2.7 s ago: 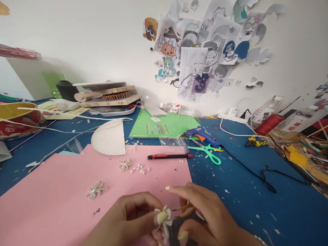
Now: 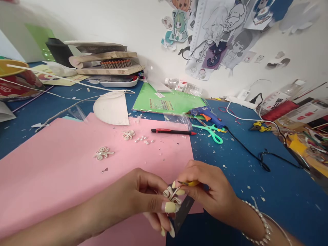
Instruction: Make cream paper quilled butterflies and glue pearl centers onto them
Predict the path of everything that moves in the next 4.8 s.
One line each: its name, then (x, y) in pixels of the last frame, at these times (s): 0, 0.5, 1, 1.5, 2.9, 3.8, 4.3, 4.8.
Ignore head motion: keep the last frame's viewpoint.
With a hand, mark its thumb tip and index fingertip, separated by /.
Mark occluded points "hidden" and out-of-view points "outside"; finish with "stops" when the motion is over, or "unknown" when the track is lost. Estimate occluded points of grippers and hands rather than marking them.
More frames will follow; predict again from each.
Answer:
cream quilled paper butterfly: (171, 195) (168, 182) (170, 185) (169, 191) (170, 196) (169, 208) (168, 199) (170, 188)
yellow tweezers: (192, 183) (181, 181) (180, 183) (178, 188) hidden (189, 200) (200, 203) (207, 208)
left hand: (183, 206)/(180, 213) (176, 186)/(173, 195) (177, 193)/(175, 205) (179, 203)/(170, 210) (179, 209)/(171, 213) (183, 225)/(187, 233) (176, 218)/(172, 219) (172, 199)/(174, 186)
right hand: (181, 185)/(178, 188) (184, 185)/(176, 182) (183, 186)/(174, 183) (179, 190)/(173, 194) (181, 198)/(172, 173) (174, 218)/(164, 203) (183, 196)/(177, 198) (188, 191)/(181, 192)

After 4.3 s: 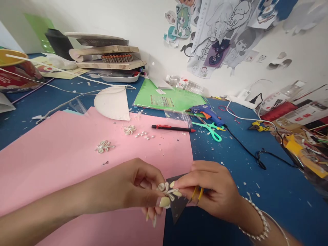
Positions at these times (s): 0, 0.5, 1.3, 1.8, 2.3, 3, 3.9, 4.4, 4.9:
cream quilled paper butterfly: (167, 191) (169, 180) (167, 180) (166, 182) (166, 186) (165, 186) (169, 171) (171, 185) (173, 190)
yellow tweezers: (197, 194) (204, 198) (190, 197) (190, 202) (187, 206) (186, 206) (185, 198) (199, 177) (201, 197)
left hand: (174, 207)/(170, 209) (171, 191)/(173, 179) (162, 183)/(174, 174) (163, 186)/(175, 177) (165, 188)/(176, 182) (165, 187)/(177, 184) (173, 172)/(172, 167) (173, 181)/(176, 171) (177, 190)/(177, 187)
right hand: (182, 187)/(175, 189) (186, 183)/(180, 184) (174, 192)/(173, 184) (173, 194)/(173, 191) (170, 199)/(172, 195) (170, 198)/(172, 195) (174, 184)/(176, 186) (185, 177)/(177, 170) (185, 183)/(176, 182)

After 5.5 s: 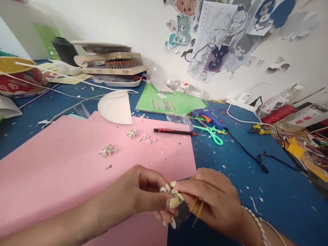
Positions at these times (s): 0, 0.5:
cream quilled paper butterfly: (171, 194) (171, 203)
yellow tweezers: (198, 205) (199, 213)
left hand: (180, 210)/(181, 212) (180, 222)/(180, 228)
right hand: (183, 193)/(174, 189) (185, 205)/(176, 203)

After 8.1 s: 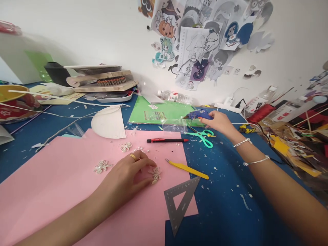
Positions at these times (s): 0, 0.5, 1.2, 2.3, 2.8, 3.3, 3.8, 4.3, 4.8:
blue hot glue gun: (202, 115) (206, 111) (213, 120) (218, 124) (218, 123) (225, 125) (229, 127) (204, 136) (193, 142)
small clear plastic bag: (175, 126) (185, 119) (166, 126) (149, 119) (146, 117) (150, 124) stops
left hand: (152, 175)/(156, 168) (154, 164)/(153, 159) (153, 130)/(150, 135) (135, 126)/(133, 132) (135, 122)/(130, 130) (135, 126)/(132, 130) (142, 153)/(144, 154) (153, 178)/(161, 169) (150, 176)/(158, 172)
right hand: (202, 117)/(207, 117) (204, 116)/(208, 117) (208, 123)/(208, 124) (213, 128)/(216, 129) (213, 128)/(215, 130) (222, 126)/(212, 131) (224, 133)/(212, 135) (203, 144)/(203, 137) (195, 154)/(201, 140)

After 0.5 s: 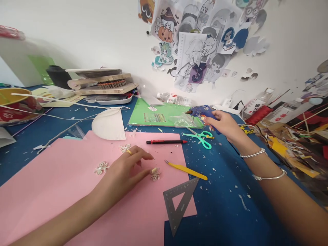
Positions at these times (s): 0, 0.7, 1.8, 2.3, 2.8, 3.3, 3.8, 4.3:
blue hot glue gun: (203, 113) (210, 122) (216, 125) (215, 124) (222, 126) (225, 128) (201, 138) (190, 144)
small clear plastic bag: (183, 121) (165, 128) (148, 122) (145, 119) (149, 126) stops
left hand: (153, 165)/(152, 160) (151, 132)/(149, 137) (135, 128)/(132, 134) (134, 124)/(130, 132) (134, 128)/(131, 132) (141, 154)/(143, 155) (152, 180)/(159, 170) (149, 177)/(157, 173)
right hand: (201, 118)/(206, 119) (205, 124)/(206, 125) (211, 129)/(214, 131) (211, 129)/(213, 132) (219, 127)/(210, 132) (220, 134)/(210, 136) (201, 145)/(201, 138) (193, 155)/(198, 142)

